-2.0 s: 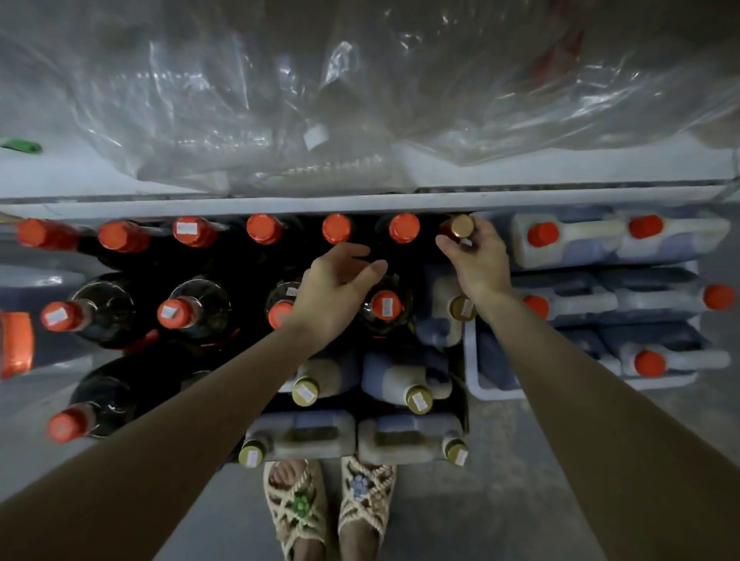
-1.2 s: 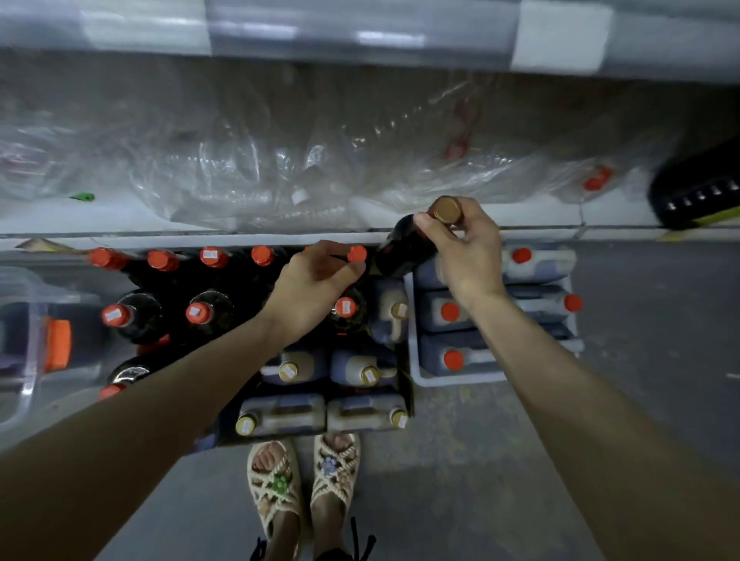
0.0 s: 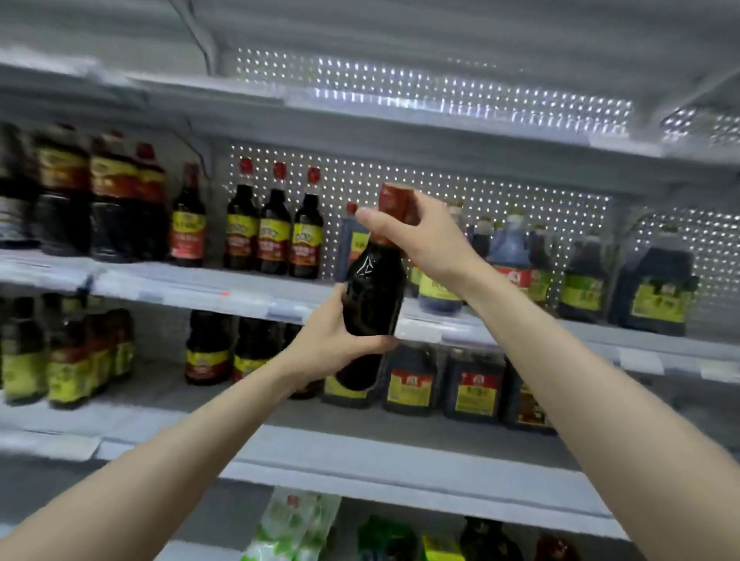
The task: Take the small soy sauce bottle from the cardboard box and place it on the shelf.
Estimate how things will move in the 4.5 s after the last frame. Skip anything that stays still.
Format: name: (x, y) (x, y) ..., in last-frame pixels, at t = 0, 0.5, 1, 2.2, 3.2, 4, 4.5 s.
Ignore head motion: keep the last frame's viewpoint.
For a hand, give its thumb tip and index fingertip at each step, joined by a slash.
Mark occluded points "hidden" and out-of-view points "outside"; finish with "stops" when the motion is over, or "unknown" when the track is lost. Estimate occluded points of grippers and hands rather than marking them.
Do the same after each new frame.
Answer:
small soy sauce bottle with gold-topped cap: (375, 295) (249, 242) (103, 189) (128, 199) stops
left hand: (400, 338)/(372, 292) (273, 281)/(255, 237) (125, 225)/(127, 192) (134, 213)/(150, 201) (109, 190)/(122, 191) (108, 188)/(138, 199) (105, 193)/(131, 199)
right hand: (353, 210)/(372, 218) (211, 189)/(230, 204) (62, 143)/(74, 155) (107, 157)/(121, 169) (139, 186)/(125, 193) (133, 196)/(131, 200) (136, 195)/(140, 201)

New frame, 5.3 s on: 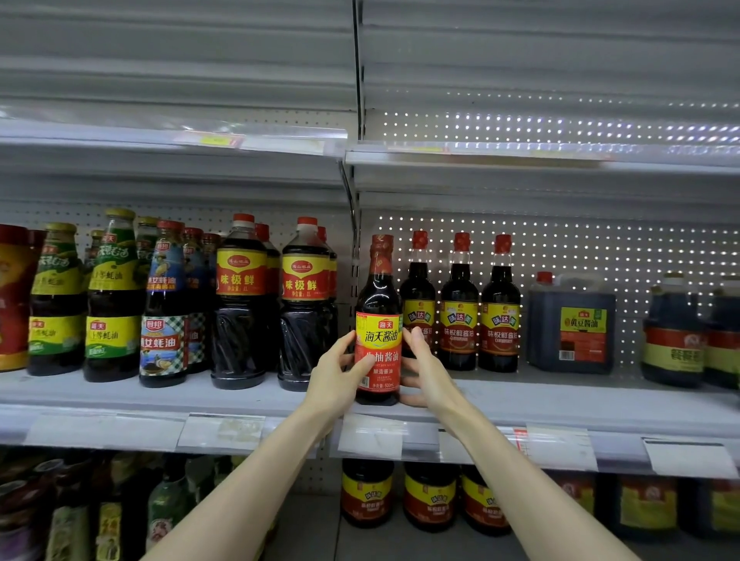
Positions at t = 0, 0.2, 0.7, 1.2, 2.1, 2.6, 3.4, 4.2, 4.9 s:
left hand: (372, 351)/(358, 325) (371, 351)/(358, 325) (371, 351)/(358, 325) (372, 351)/(359, 326) (537, 410)/(499, 376) outside outside outside outside
right hand: (412, 329)/(393, 330) (413, 327)/(394, 329) (412, 328)/(394, 328) (410, 329)/(394, 330) (589, 395)/(570, 376) outside outside outside outside

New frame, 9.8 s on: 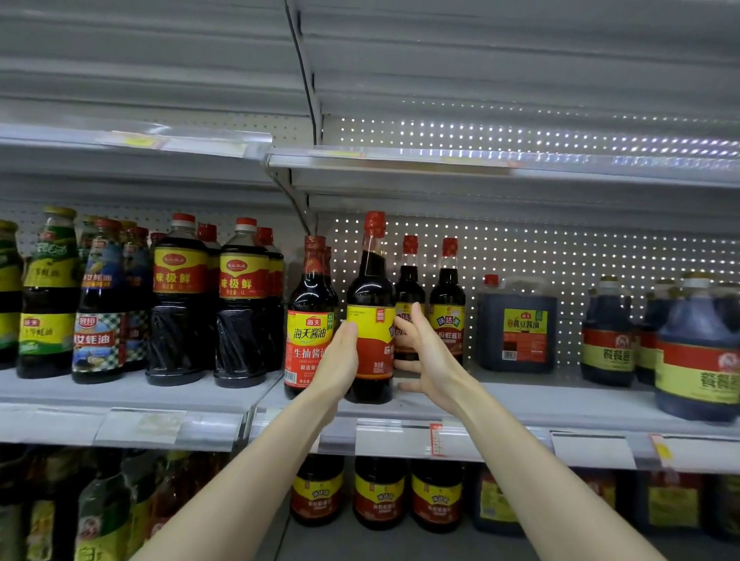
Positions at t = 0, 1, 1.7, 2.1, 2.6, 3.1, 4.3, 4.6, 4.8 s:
left hand: (354, 318)/(376, 323) (369, 323)/(365, 321) (356, 326)/(369, 326) (358, 323)/(373, 328) (359, 315)/(374, 321) (356, 316)/(368, 320) (396, 317)/(389, 309) (491, 387)/(466, 360) (596, 508)/(558, 469)
right hand: (411, 304)/(393, 314) (409, 303)/(391, 315) (403, 309)/(387, 317) (402, 308)/(386, 314) (396, 307)/(380, 321) (394, 308)/(382, 323) (440, 308)/(435, 306) (539, 370)/(524, 361) (638, 476)/(614, 459)

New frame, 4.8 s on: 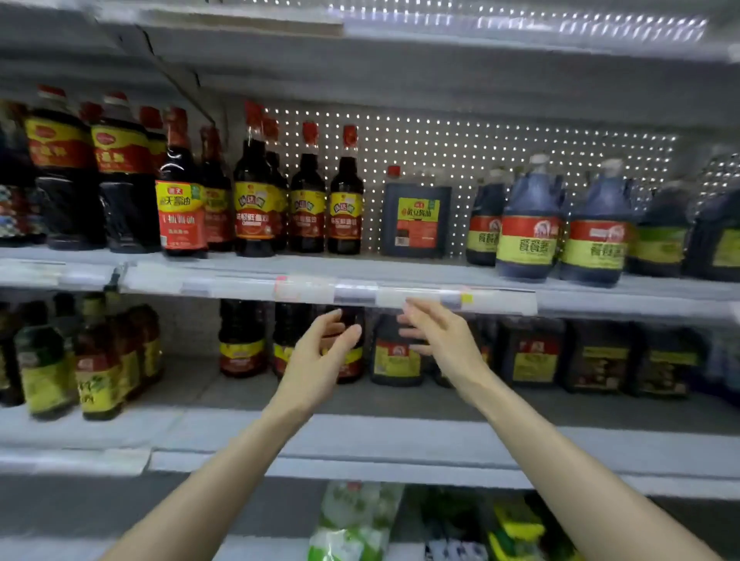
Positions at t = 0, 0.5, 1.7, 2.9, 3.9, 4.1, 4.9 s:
red-capped soy sauce bottle with yellow-red label: hidden outside outside outside (626, 307) (507, 269) (122, 109)
left hand: (356, 322)/(348, 303) (430, 539)/(415, 524) outside outside (448, 342)/(406, 294) (416, 313)/(376, 266) (268, 210)/(258, 157)
right hand: (404, 304)/(401, 298) (465, 522)/(462, 512) outside outside (448, 165)/(446, 174) (391, 197)/(379, 193) (240, 110)/(242, 107)

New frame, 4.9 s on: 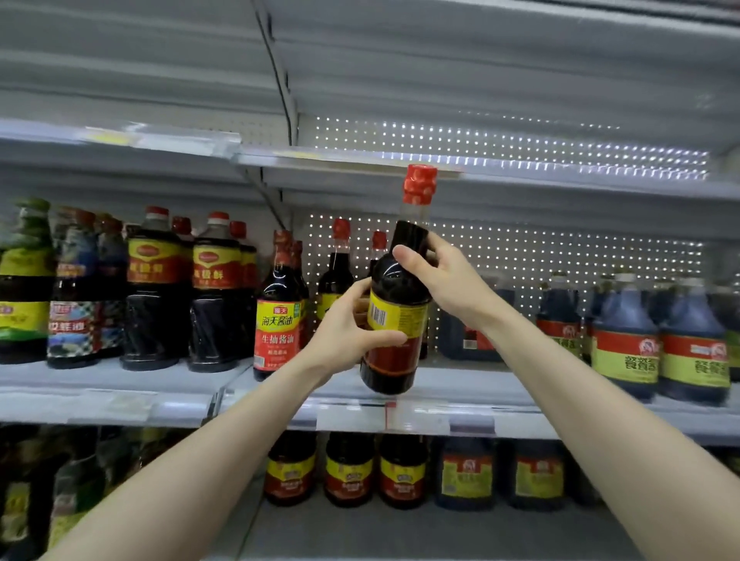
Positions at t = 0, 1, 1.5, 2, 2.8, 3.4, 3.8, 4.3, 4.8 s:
red-capped soy sauce bottle with yellow-red label: (400, 291) (384, 304) (384, 304) (386, 305) (387, 304) (379, 304) stops
left hand: (403, 335)/(386, 279) (391, 320)/(375, 304) (390, 306)/(378, 294) (375, 296)/(378, 302) (381, 307)/(395, 316) (366, 309)/(378, 313) (369, 307)/(375, 312) stops
right hand: (395, 245)/(391, 241) (384, 255)/(388, 257) (409, 280)/(382, 298) (420, 286)/(395, 298) (419, 291)/(401, 303) (412, 295)/(396, 304) (410, 294)/(395, 303) (407, 299)/(392, 306) (405, 297)/(391, 308)

